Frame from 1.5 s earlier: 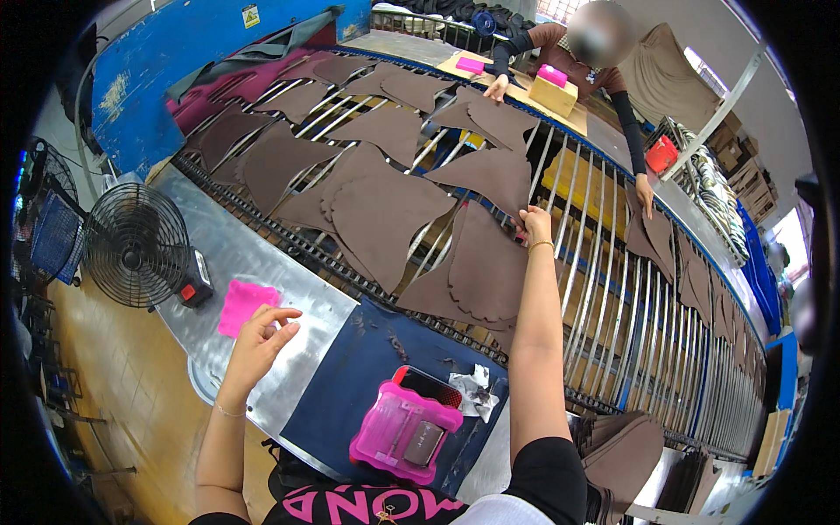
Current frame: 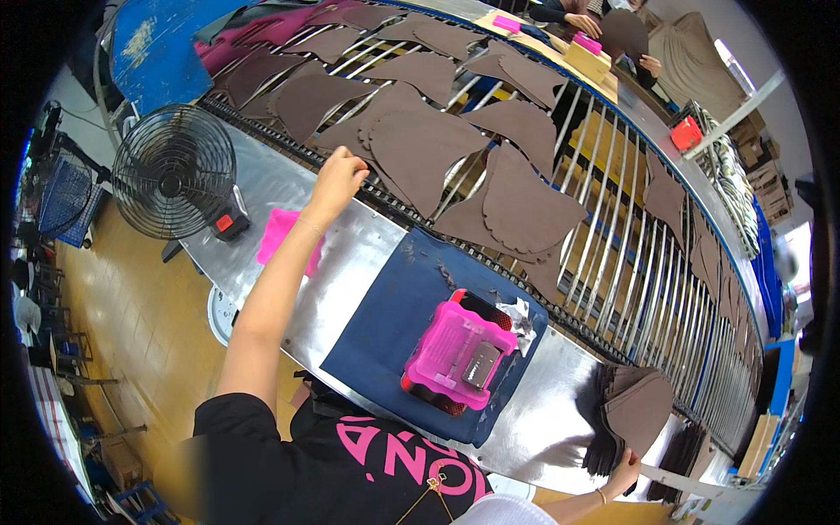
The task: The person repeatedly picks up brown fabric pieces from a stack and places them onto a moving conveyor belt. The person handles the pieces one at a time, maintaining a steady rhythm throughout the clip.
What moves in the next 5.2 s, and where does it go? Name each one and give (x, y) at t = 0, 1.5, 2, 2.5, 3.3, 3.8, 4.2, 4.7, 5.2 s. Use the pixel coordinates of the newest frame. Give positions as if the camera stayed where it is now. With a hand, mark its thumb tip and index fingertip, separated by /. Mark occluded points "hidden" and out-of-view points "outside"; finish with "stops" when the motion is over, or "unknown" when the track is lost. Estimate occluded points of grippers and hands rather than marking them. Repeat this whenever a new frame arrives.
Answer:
brown fabric piece: (639, 409) (639, 409) (639, 409) (639, 409) (639, 409) (639, 409) (639, 409) (640, 416) (746, 349)
left hand: (368, 172)/(365, 168) (368, 142)/(357, 151) (350, 140)/(341, 151) (344, 126)/(342, 136) (341, 131)/(340, 129) (355, 131)/(344, 138) (352, 126)/(347, 131) (350, 126)/(347, 130) (455, 125)/(451, 107)
right hand: (630, 450)/(630, 456) (630, 449)/(636, 451) (635, 454)/(636, 468) (637, 455)/(638, 467) (637, 458)/(638, 468) (637, 464)/(637, 475) (638, 469)/(647, 476) (644, 474)/(649, 478) (720, 469)/(725, 466)

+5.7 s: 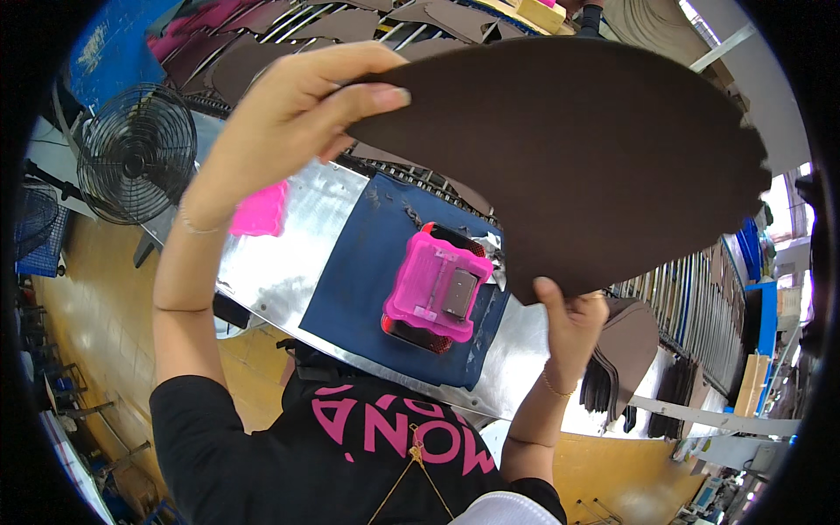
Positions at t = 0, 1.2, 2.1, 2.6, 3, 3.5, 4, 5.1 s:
brown fabric piece: (591, 164) (665, 324) (479, 138) (465, 124) stops
brown fabric piece: (629, 348) (629, 348) (629, 348) (649, 344) (662, 185) (471, 160) (576, 339) (443, 94)
left hand: (391, 100)/(402, 94) (585, 310)/(621, 261) (425, 120)/(420, 112) (491, 159)/(489, 150) (530, 181)/(533, 170) (279, 181)/(278, 175) (447, 297)/(451, 285) (403, 107)/(400, 108)
right hand: (539, 281)/(552, 266) (667, 402)/(664, 401) (616, 397)/(622, 407) (660, 401)/(666, 400) (644, 332)/(656, 321) (475, 294)/(481, 285) (570, 373)/(577, 366) (650, 286)/(658, 275)

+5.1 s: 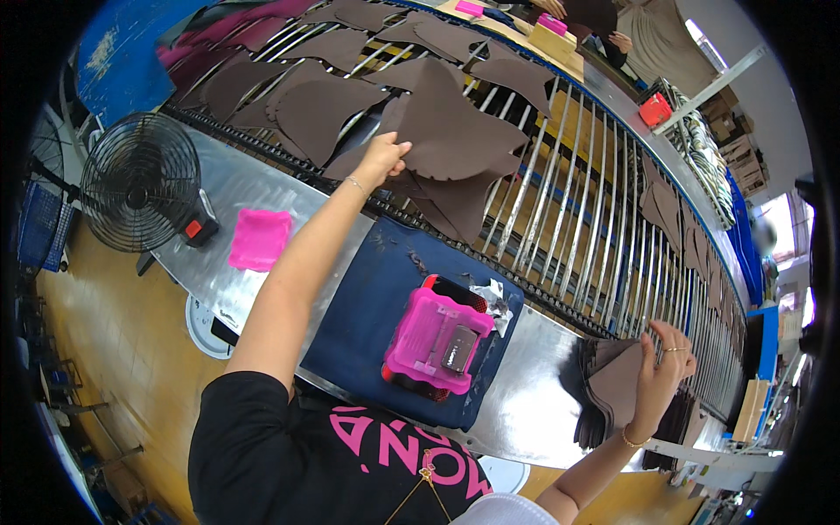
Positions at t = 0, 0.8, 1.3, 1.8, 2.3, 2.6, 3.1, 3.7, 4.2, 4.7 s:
brown fabric piece: (453, 131) (431, 144) (427, 143) (425, 144) (418, 140) (418, 140) (415, 139) (450, 52) (537, 168) (561, 213)
left hand: (411, 144)/(409, 145) (395, 153)/(382, 146) (390, 153)/(373, 141) (387, 152)/(370, 142) (332, 136)/(319, 133) (326, 147)/(326, 149) (373, 142)/(365, 148) (373, 48)/(363, 39) (479, 171)/(474, 165) (515, 183)/(512, 176)
right hand: (650, 336)/(658, 326) (619, 365)/(627, 359) (616, 396)/(623, 388) (629, 414)/(632, 415) (625, 416)/(626, 429) (626, 416)/(632, 428) (624, 416)/(628, 426) stops

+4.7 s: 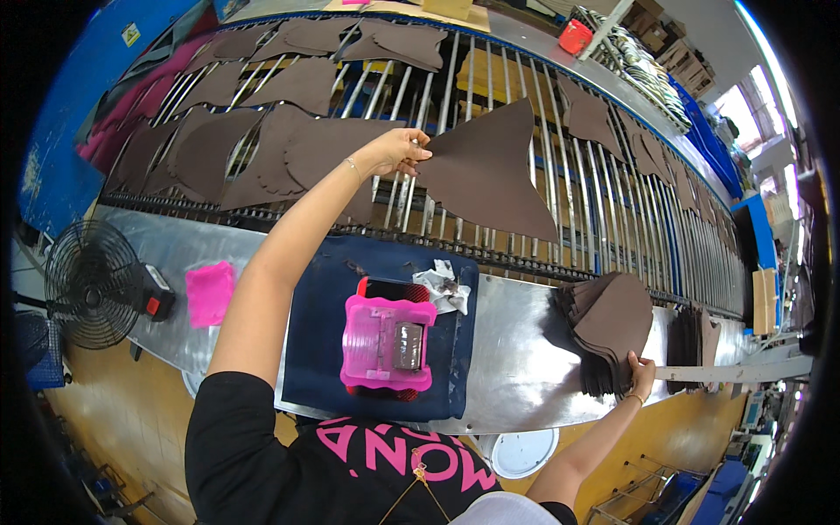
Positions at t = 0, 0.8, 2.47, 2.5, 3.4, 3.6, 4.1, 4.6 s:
brown fabric piece: (488, 168) (465, 182) stops
brown fabric piece: (616, 316) (617, 316) (483, 362) (489, 371) (404, 72) (392, 84) (388, 95) (388, 95)
left hand: (432, 154)/(428, 148) (455, 151)/(450, 138) (341, 326)/(347, 317) (356, 332)/(362, 323) (249, 288)/(247, 272) (243, 300)/(242, 288) (251, 300)/(248, 283) (286, 285)/(288, 269)
right hand: (629, 353)/(641, 361) (627, 352)/(641, 359) (523, 356)/(525, 352) (536, 361)/(539, 356) (448, 109)/(447, 105) (438, 111)/(436, 109) (456, 116)/(468, 107) (631, 337)/(642, 350)

